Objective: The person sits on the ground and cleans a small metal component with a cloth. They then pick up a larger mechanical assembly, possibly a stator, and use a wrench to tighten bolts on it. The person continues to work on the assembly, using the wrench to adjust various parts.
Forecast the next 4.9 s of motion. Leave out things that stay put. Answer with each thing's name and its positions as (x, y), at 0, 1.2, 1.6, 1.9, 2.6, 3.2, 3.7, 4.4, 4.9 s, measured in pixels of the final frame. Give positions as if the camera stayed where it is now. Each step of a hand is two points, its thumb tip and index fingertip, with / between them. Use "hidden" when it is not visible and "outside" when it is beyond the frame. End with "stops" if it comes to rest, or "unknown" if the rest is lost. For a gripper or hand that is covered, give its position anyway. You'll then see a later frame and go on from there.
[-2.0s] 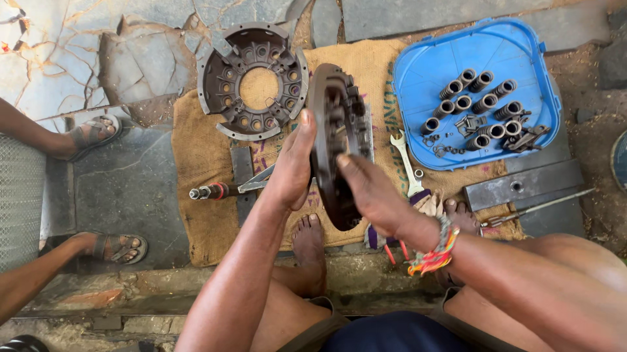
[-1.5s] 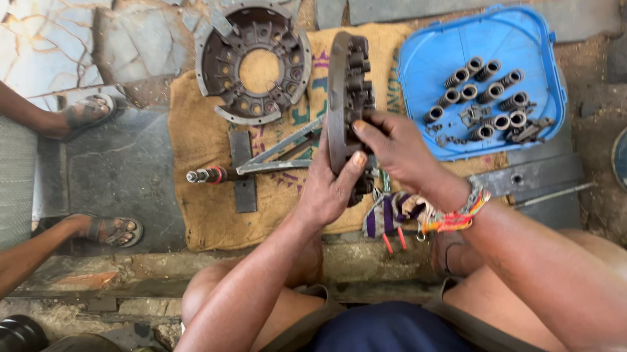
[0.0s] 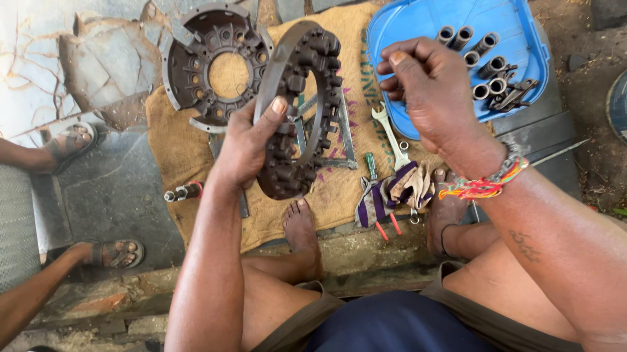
dark metal clutch pressure plate ring: (299, 110) (288, 118) (289, 119) (289, 121) (285, 100) (287, 86) (288, 97) (289, 99) (311, 84)
large open-ended wrench: (400, 154) (400, 154) (400, 154) (400, 154) (400, 154) (383, 150) (377, 139) (341, 184) (316, 195)
purple and white striped cloth glove: (394, 194) (394, 194) (394, 194) (394, 194) (383, 218) (387, 215) stops
left hand: (281, 104)/(289, 106) (296, 116)/(265, 81) (299, 112)/(266, 82) (298, 113)/(269, 92) (298, 120)/(260, 76) (305, 114)/(264, 72) (300, 75)/(277, 50) (243, 56)/(274, 58) (281, 58)/(290, 46)
right hand: (396, 57)/(386, 57) (379, 77)/(374, 77) (375, 85)/(370, 86) (396, 127)/(396, 127) (389, 176)/(393, 176) (388, 165)/(397, 164) (390, 145)/(386, 142) (367, 166)/(362, 171) (343, 189)/(343, 180)

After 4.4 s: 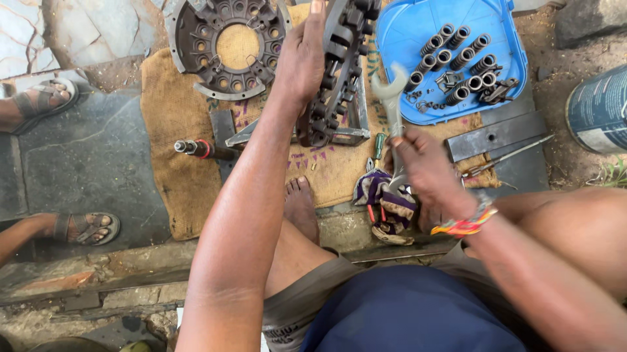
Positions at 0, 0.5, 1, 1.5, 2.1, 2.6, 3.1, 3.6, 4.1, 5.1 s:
dark metal clutch pressure plate ring: (338, 64) (356, 55) (358, 53) (355, 57) stops
large open-ended wrench: (396, 137) (400, 137) (417, 112) (417, 118) (416, 97) (421, 93) (403, 116) (417, 96) (411, 110) (416, 108)
left hand: (315, 9)/(325, 26) (342, 22)/(337, 20) (347, 21)/(338, 22) (342, 22)/(337, 19) (341, 28)/(344, 25) (342, 24)/(345, 24) (346, 21)/(348, 19) (344, 22)/(352, 16) (342, 25)/(344, 18) (345, 27)/(344, 20)
right hand: (394, 140)/(387, 145) (383, 151)/(379, 145) (402, 130)/(401, 124) (399, 138)/(408, 136) (398, 115)/(387, 96) (398, 112)/(389, 94) (386, 137)/(370, 118) (391, 114)/(380, 99) (390, 127)/(378, 116) (393, 129)/(379, 120)

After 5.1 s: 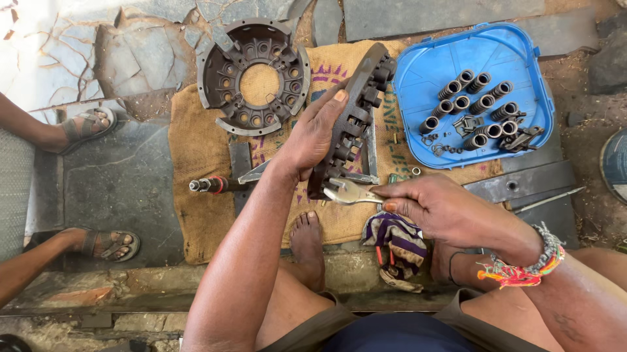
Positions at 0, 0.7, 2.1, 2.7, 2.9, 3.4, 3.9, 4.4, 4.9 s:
large open-ended wrench: (402, 200) (406, 182) (405, 184) (404, 174) (404, 170) (409, 170) (409, 196) (409, 168) (407, 171)
right hand: (385, 204)/(372, 190) (392, 187)/(391, 188) (398, 189)/(390, 184) (399, 177)/(403, 184) (397, 171)/(390, 169) (404, 171)/(402, 180) (395, 206)/(386, 192) (400, 174)/(392, 175) (398, 177)/(393, 168)

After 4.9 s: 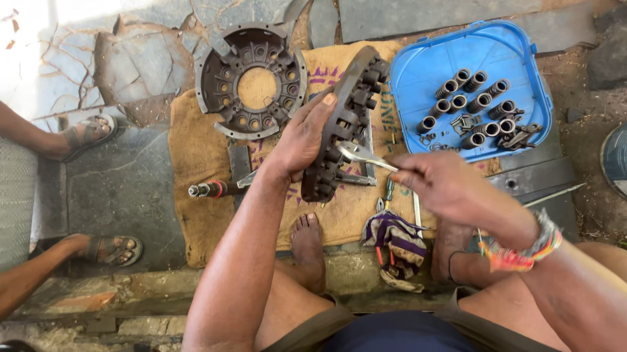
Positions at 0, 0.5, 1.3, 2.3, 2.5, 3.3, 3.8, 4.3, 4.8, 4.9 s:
dark metal clutch pressure plate ring: (345, 123) (344, 119) (345, 122) (359, 125) (372, 127) (366, 126) (359, 137) (343, 126) (336, 133) (335, 133)
large open-ended wrench: (404, 173) (403, 167) (398, 167) (368, 211) (370, 218) (389, 181) (406, 161) (415, 142) (422, 148) (410, 158)
left hand: (330, 101)/(342, 92) (329, 97)/(339, 90) (327, 98)/(343, 94) (366, 110)/(356, 106) (374, 167)/(354, 126) (341, 135)/(367, 131) (337, 133)/(355, 149) (347, 147)/(329, 112) (347, 147)/(338, 111) (347, 147)/(338, 111)
right hand: (395, 179)/(390, 171) (394, 175)/(401, 178) (391, 173)/(391, 171) (356, 188)/(344, 198) (361, 187)/(345, 195) (380, 150)/(365, 156) (398, 131)/(384, 144) (418, 156)/(406, 125) (419, 154)/(388, 131) (411, 157)/(376, 139)

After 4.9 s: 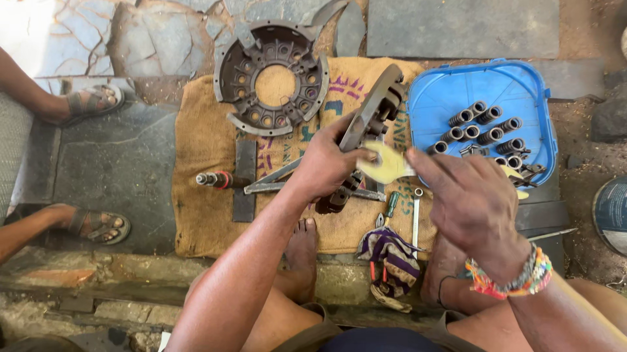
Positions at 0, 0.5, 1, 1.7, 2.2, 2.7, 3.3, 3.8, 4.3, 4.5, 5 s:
large open-ended wrench: (441, 174) (446, 166) (458, 156) (453, 154) (446, 153) (461, 143) (470, 133) (435, 168) (419, 152) (413, 168) (412, 167)
right hand: (441, 173)/(411, 150) (444, 169)/(423, 142) (448, 158)/(426, 134) (440, 147)/(437, 141) (430, 153)/(428, 142) (443, 143)/(444, 133) (445, 127)/(453, 121) (423, 175)/(423, 169) (406, 147)/(415, 152) (406, 161)/(415, 165) (408, 164)/(412, 164)

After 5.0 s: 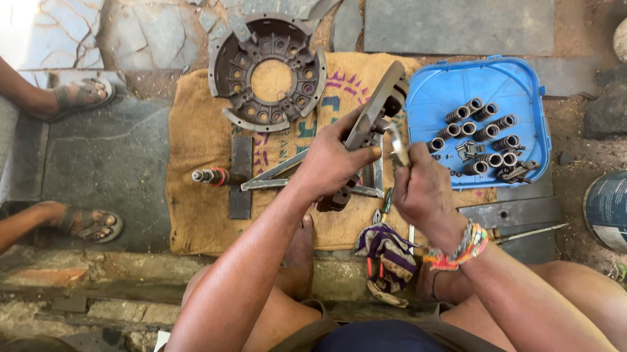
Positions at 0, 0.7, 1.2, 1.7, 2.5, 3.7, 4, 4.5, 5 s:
dark metal clutch pressure plate ring: (363, 135) (361, 139) (371, 120) (364, 141) (357, 163) (344, 144) (343, 142) (342, 144) (345, 137)
large open-ended wrench: (408, 166) (416, 161) (376, 191) (396, 172) (409, 158) (462, 111) (468, 105) (457, 119) (468, 108)
left hand: (375, 153)/(364, 109) (380, 151)/(363, 109) (350, 139)/(361, 141) (363, 131)/(375, 119) (378, 167)/(369, 126) (353, 139)/(353, 106) (353, 139)/(352, 102) (356, 138)/(350, 90) (356, 134)/(350, 95)
right hand: (403, 163)/(408, 163) (400, 151)/(402, 154) (364, 186)/(353, 191) (387, 163)/(366, 171) (415, 132)/(392, 129) (469, 126)/(471, 109) (477, 124)/(479, 105) (466, 129)/(464, 117) (473, 122)/(475, 107)

